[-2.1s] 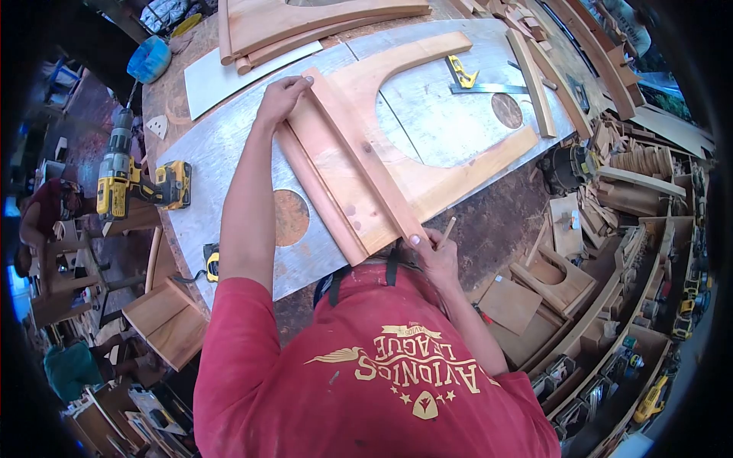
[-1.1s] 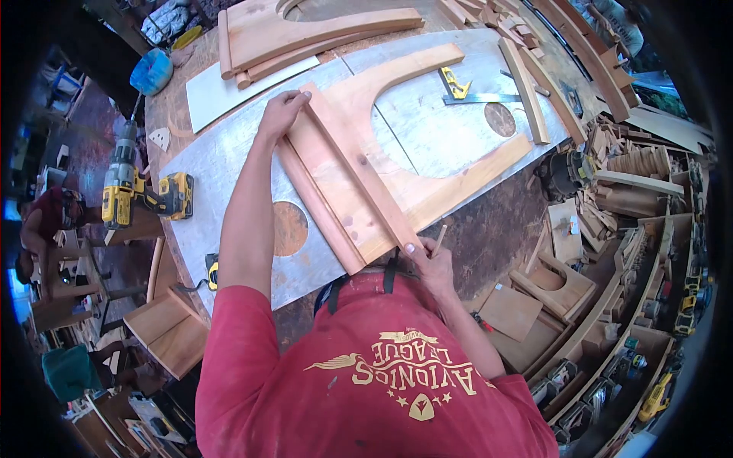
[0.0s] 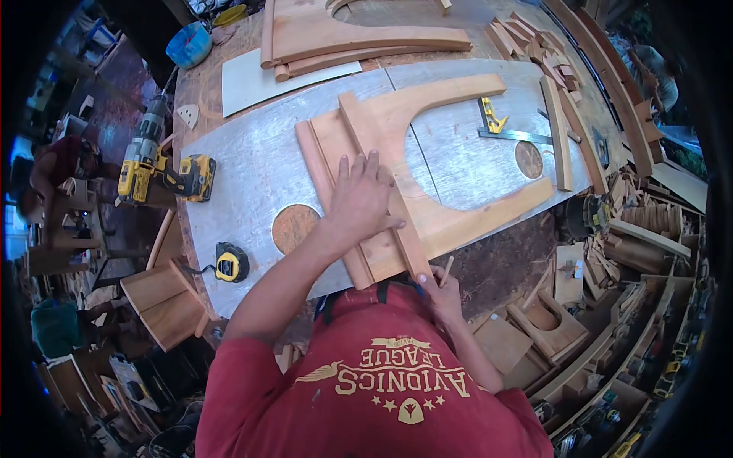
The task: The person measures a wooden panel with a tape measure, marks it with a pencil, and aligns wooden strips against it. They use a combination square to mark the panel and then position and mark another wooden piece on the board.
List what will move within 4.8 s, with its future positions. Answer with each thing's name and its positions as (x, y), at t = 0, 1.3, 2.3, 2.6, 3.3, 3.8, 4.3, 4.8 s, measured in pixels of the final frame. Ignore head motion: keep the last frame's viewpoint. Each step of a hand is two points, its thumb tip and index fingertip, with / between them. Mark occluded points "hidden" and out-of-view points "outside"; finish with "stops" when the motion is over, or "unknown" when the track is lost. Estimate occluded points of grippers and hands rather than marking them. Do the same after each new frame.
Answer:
pencil: (446, 271) (453, 269) (453, 268) (453, 269) (454, 270) (451, 269) (481, 254) (454, 163)
left hand: (396, 220)/(384, 176) (349, 102)/(340, 104) stops
right hand: (419, 276)/(419, 271) (419, 272)/(416, 271) (419, 271)/(416, 269) (419, 271)/(415, 270) (419, 272)/(416, 269) (423, 272)/(423, 267) (465, 254)/(459, 255) (440, 158)/(432, 157)

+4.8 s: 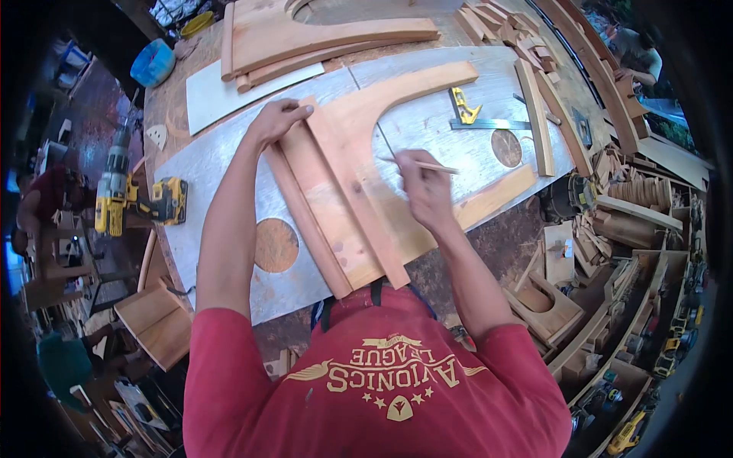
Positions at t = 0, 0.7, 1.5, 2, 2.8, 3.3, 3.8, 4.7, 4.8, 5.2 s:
pencil: (421, 165) (346, 130) (458, 277) (351, 125) (446, 320) (295, 157) hidden hidden hidden hidden
left hand: (311, 111)/(299, 109) (314, 109)/(302, 102) (315, 107)/(303, 103) (314, 109)/(301, 103) (313, 111)/(300, 101) (314, 110)/(300, 107) (312, 111)/(300, 103) (313, 109)/(301, 95) (311, 105)/(295, 93) (306, 175)/(290, 161)
right hand: (405, 162)/(398, 161) (339, 129)/(339, 125) (454, 278)/(455, 275) (350, 128)/(347, 115) (448, 329)/(439, 316) (304, 167)/(299, 155) (310, 183)/(313, 175) (393, 289)/(407, 284) (381, 278)/(399, 270) (401, 263)/(417, 246)

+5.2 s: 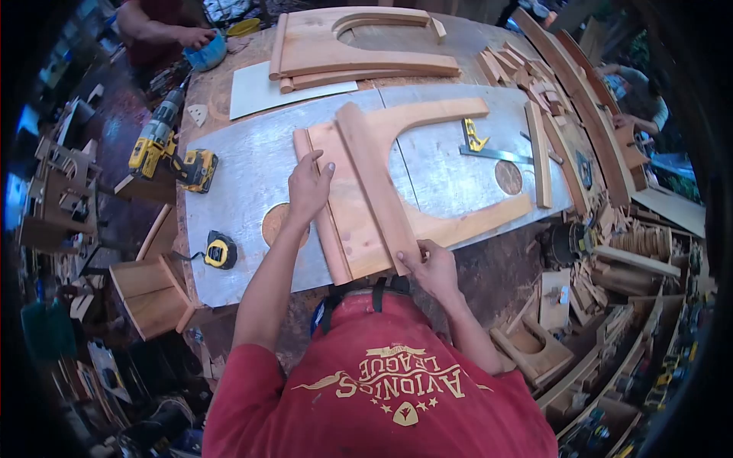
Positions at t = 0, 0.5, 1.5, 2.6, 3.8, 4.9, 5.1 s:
left hand: (332, 164)/(319, 152) (346, 113)/(332, 107) (354, 113)/(350, 107) (354, 113)/(349, 107) (353, 113)/(347, 108) (353, 112)/(344, 101) (382, 160)/(380, 139)
right hand: (402, 255)/(417, 246) (421, 269)/(429, 263) (411, 264)/(414, 265) stops

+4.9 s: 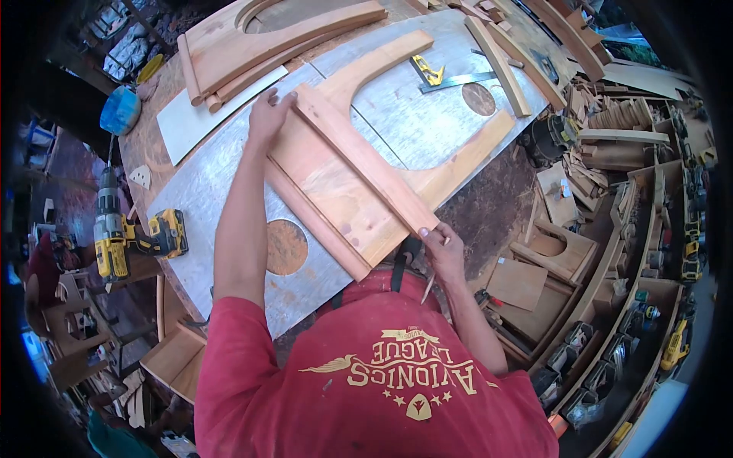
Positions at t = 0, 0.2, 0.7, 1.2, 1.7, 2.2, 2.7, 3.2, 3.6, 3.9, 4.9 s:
long straight wooden strip: (365, 157) (368, 157) (363, 156) (366, 156) (375, 154) (379, 153) stops
pencil: (429, 286) (430, 286) (430, 284) (490, 259) (497, 266) (392, 93) (370, 103) (402, 125) (421, 156) (424, 156) (422, 204)
left hand: (293, 98)/(279, 91) (348, 135)/(336, 114) (367, 159)/(353, 141) (372, 167)/(352, 138) (377, 172)/(355, 137) stops
right hand: (422, 229)/(426, 224) (422, 230)/(425, 224) (422, 230)/(425, 222) (476, 241)/(462, 254) (499, 238)/(487, 255) (389, 94)/(383, 87) (368, 107)/(361, 109) (398, 124)/(389, 121) (416, 155)/(408, 152) (417, 157)/(409, 151) (421, 217)/(426, 190)

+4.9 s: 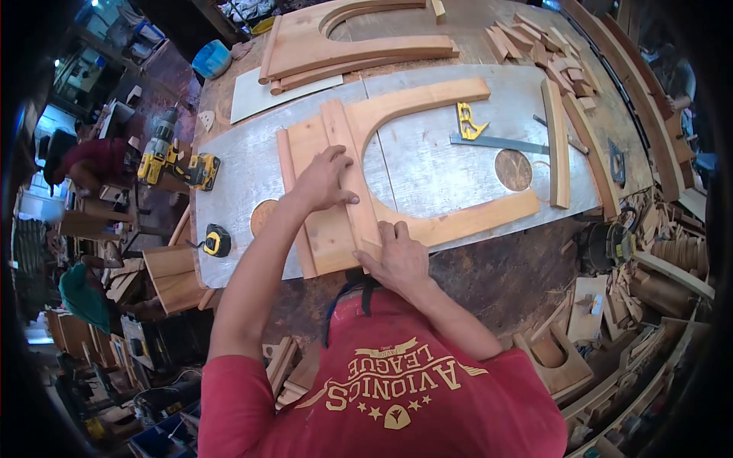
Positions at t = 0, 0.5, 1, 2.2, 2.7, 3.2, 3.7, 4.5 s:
long straight wooden strip: (355, 181) (361, 174) (498, 140) (541, 117) stops
wooden panel with arch cutout: (365, 181) (365, 181) (365, 181) (361, 197) (314, 97) (313, 92) (317, 89) (341, 156)
pencil: (373, 243) hidden hidden (447, 228) (436, 18) outside outside hidden
left hand: (353, 200)/(346, 161) (285, 282)/(275, 270) (279, 311)/(270, 302) (393, 341)/(376, 337) (353, 366)/(339, 362) (352, 364)/(336, 360) (356, 358)/(342, 353) (359, 360)/(346, 354)
right hand: (364, 253)/(384, 233) (374, 242)/(386, 231) (510, 194)/(509, 199) (456, 242)/(443, 214) (454, 74)/(434, 60) (440, 43)/(422, 39) (445, 46)/(424, 38) (473, 195)/(450, 156)

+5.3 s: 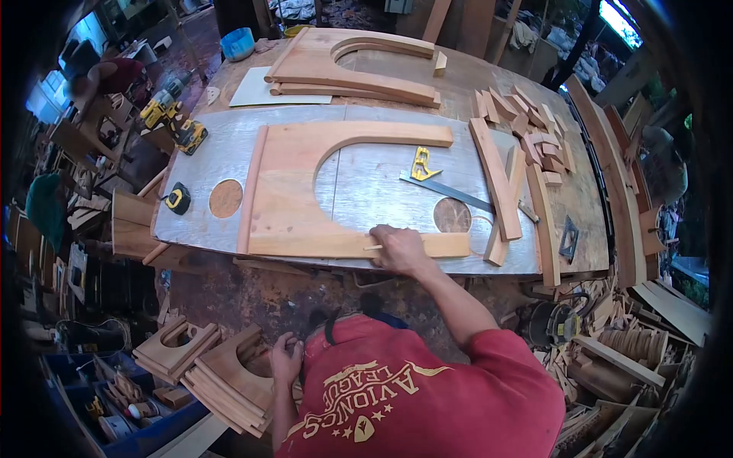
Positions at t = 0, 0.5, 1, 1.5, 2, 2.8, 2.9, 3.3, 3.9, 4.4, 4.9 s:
long straight wooden strip: (496, 175) (492, 170) (455, 152) (384, 170) (388, 166) (328, 212) (335, 212) (314, 185) (278, 176) (274, 167) (277, 161)
pencil: (374, 247) hidden hidden hidden hidden hidden hidden hidden hidden (291, 214) (289, 212)
left hand: (299, 343)/(291, 335) (309, 340)/(300, 332) (344, 284)/(332, 267) (303, 272)/(295, 257) (289, 264)/(279, 238) (302, 264)/(276, 242) (301, 262)/(275, 242) (301, 254)/(274, 245) (306, 261)/(275, 256) (310, 266)/(280, 260) (317, 273)/(290, 263)
right hand: (377, 260)/(376, 237) (492, 200)/(513, 190) (449, 194)/(455, 192) (384, 224)/(401, 214) (315, 219)/(347, 206) (288, 249)/(280, 240) (295, 249)/(287, 241) (277, 251)/(269, 233) (287, 255)/(270, 239) (289, 254)/(275, 236) (288, 255)/(266, 234)

